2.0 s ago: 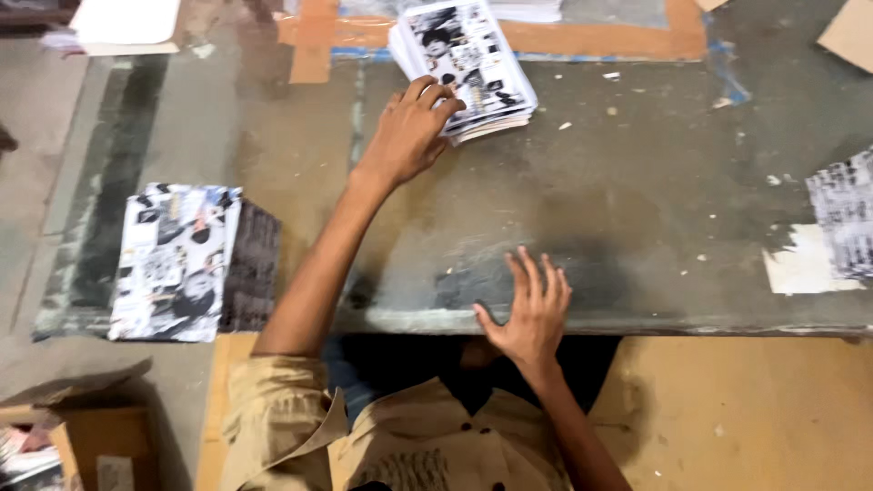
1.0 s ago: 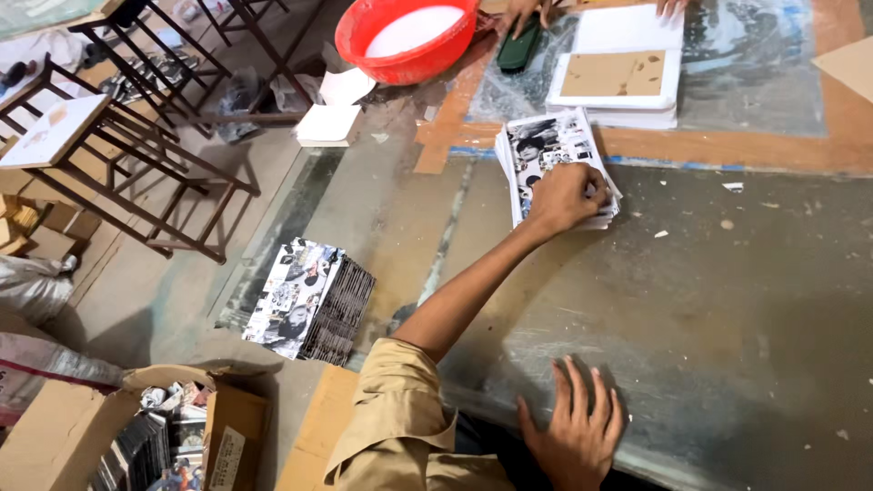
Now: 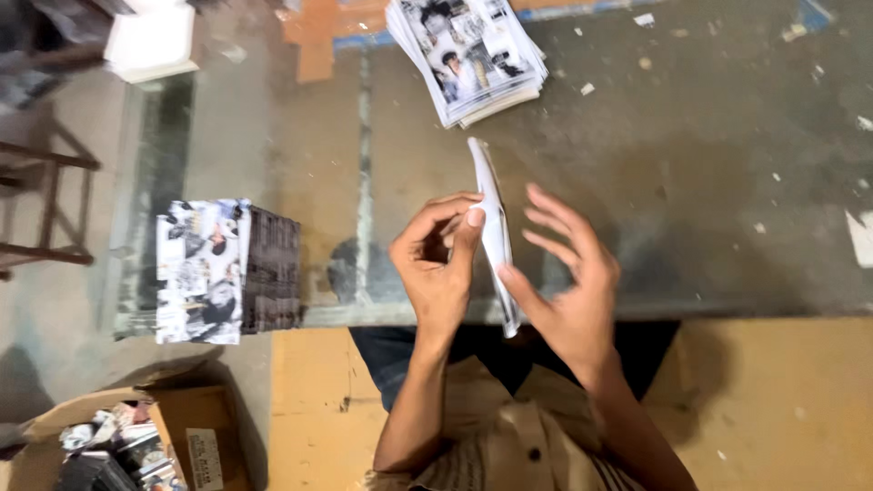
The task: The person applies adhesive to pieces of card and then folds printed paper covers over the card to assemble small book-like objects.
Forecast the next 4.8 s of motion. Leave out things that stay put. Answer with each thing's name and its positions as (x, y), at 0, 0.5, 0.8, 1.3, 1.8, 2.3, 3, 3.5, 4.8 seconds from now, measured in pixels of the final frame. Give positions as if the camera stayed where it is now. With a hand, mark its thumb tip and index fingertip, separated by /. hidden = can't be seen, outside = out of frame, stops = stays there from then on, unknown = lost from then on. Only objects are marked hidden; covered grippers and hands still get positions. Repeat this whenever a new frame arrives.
printed collage cover with brown card backing: (491, 235) (471, 270) (403, 271) (305, 265) (475, 269) (470, 266) (467, 270) (469, 274) (481, 281)
printed collage cover with brown card backing: hidden (488, 259) (519, 250) (490, 43) (412, 75) stops
left hand: (476, 217)/(476, 209) (452, 239)/(453, 234) (357, 260)/(366, 254) (270, 310)/(279, 303) (449, 319)/(465, 294) (476, 260)/(468, 218) (468, 244)/(475, 241) (465, 243)/(474, 242) (484, 249)/(484, 240)
right hand: (507, 268)/(543, 204) (549, 238)/(551, 222) (666, 216)/(642, 229) (634, 22)/(605, 6) (495, 244)/(489, 210) (482, 263)/(486, 226) (475, 277)/(478, 240) (476, 267)/(476, 238) (474, 238)/(485, 224)

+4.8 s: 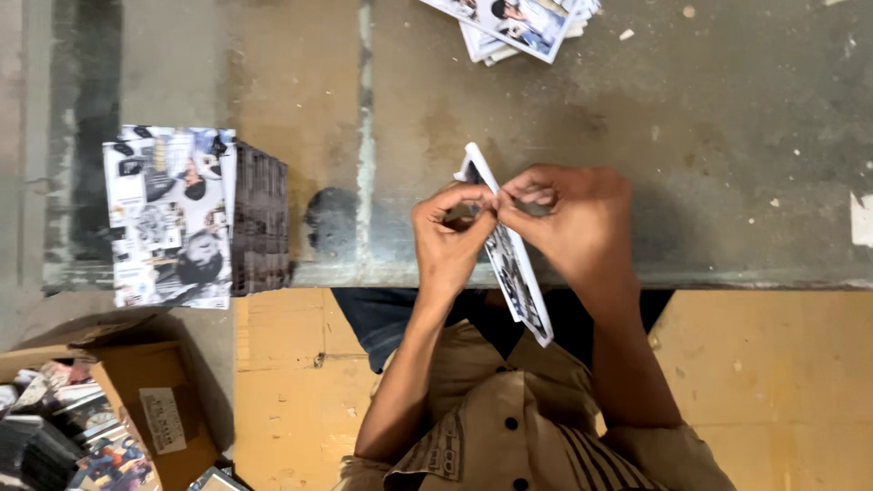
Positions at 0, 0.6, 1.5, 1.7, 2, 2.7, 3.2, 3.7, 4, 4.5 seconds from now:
printed collage cover with brown card backing: (505, 248) (498, 243) (492, 246) (492, 243) (501, 250) (308, 230) (414, 254) (518, 292) (510, 280) (512, 216)
printed collage cover with brown card backing: hidden hidden (525, 237) (522, 237) (523, 241) (597, 144) outside stops
left hand: (496, 210)/(497, 200) (486, 189)/(491, 185) (473, 205)/(472, 206) (474, 202)/(472, 204) (479, 204)/(479, 202) (219, 293)/(230, 255) (320, 284)/(331, 248) (492, 284)/(494, 220) (477, 285)/(505, 262) (472, 194)/(513, 157)
right hand: (499, 199)/(512, 184) (501, 190)/(511, 175) (502, 222)/(508, 196) (501, 215)/(502, 190) (514, 221)/(516, 192) (626, 161)/(631, 136) (487, 265)/(452, 219) (549, 303)/(532, 264) (562, 274)/(553, 234) (555, 188)/(551, 156)

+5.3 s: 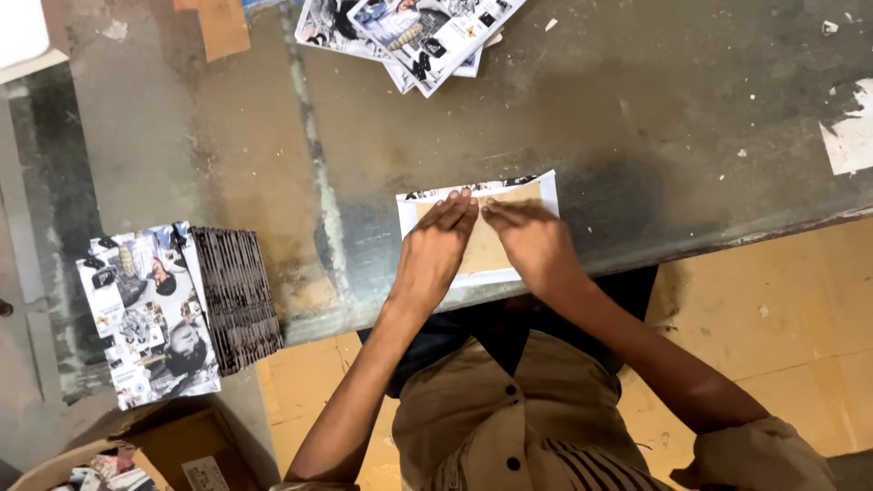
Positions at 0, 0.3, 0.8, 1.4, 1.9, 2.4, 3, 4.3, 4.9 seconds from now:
printed collage cover with brown card backing: (480, 232) (480, 237) (487, 232) (480, 228) (479, 232) (482, 230) (506, 247) (515, 264) (501, 252)
left hand: (456, 231)/(470, 200) (452, 236)/(470, 206) (444, 244)/(392, 190) (485, 270)/(459, 221) (460, 268)/(464, 229) (467, 232)/(460, 210) (484, 221)/(459, 234) (466, 257)/(491, 216) (470, 249)/(481, 209)
right hand: (501, 231)/(489, 209) (500, 241)/(526, 181) (536, 244)/(599, 177) (484, 272)/(490, 221) (487, 273)/(495, 217) (505, 272)/(526, 253) (555, 275)/(636, 221) (547, 237)/(539, 208) (517, 246)/(500, 210)

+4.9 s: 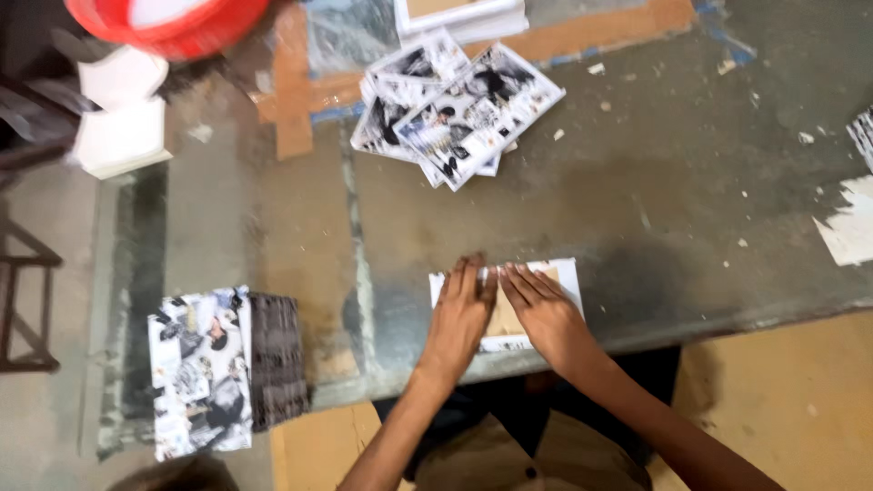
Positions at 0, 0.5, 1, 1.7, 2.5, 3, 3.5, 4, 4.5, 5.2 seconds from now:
printed collage cover with brown card backing: (505, 306) (502, 293) (498, 289) (512, 293) (499, 296) (506, 316) (513, 315) (506, 322) (506, 325) (498, 329)
left hand: (476, 301)/(486, 266) (480, 298)/(487, 270) (475, 295)/(436, 244) (486, 256)/(466, 250) (470, 332)/(464, 333) (455, 259)/(476, 271) (460, 264)/(475, 285) (465, 266)/(475, 272) (466, 268)/(467, 263) (484, 294)/(489, 265)
right hand: (519, 301)/(504, 268) (507, 309)/(525, 254) (523, 307)/(580, 241) (501, 332)/(573, 257) (555, 281)/(548, 265) (544, 262)/(530, 272) (550, 249)/(533, 262) (536, 262)/(528, 264) (526, 274)/(522, 260) (500, 313)/(501, 260)

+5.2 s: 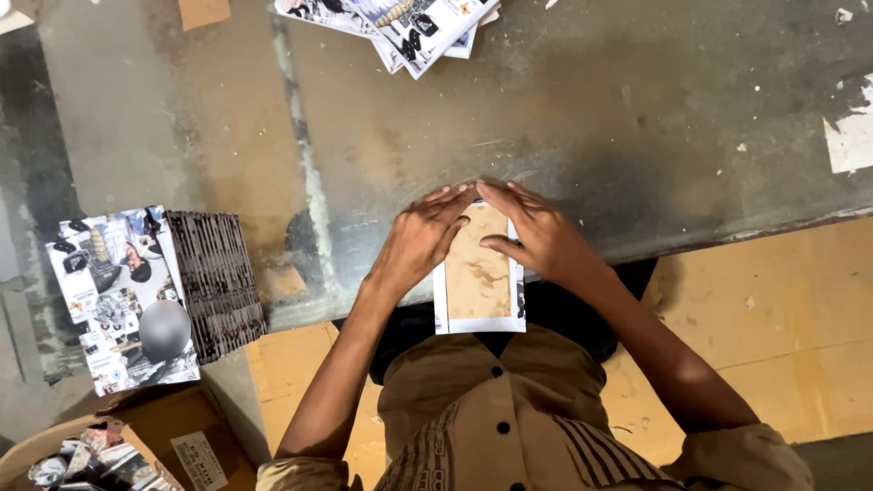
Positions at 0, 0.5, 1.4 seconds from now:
left hand: (464, 222)/(470, 188) (460, 217)/(470, 200) (517, 138)/(502, 121)
right hand: (482, 245)/(486, 186) (482, 239)/(486, 204) (469, 248)/(522, 176)

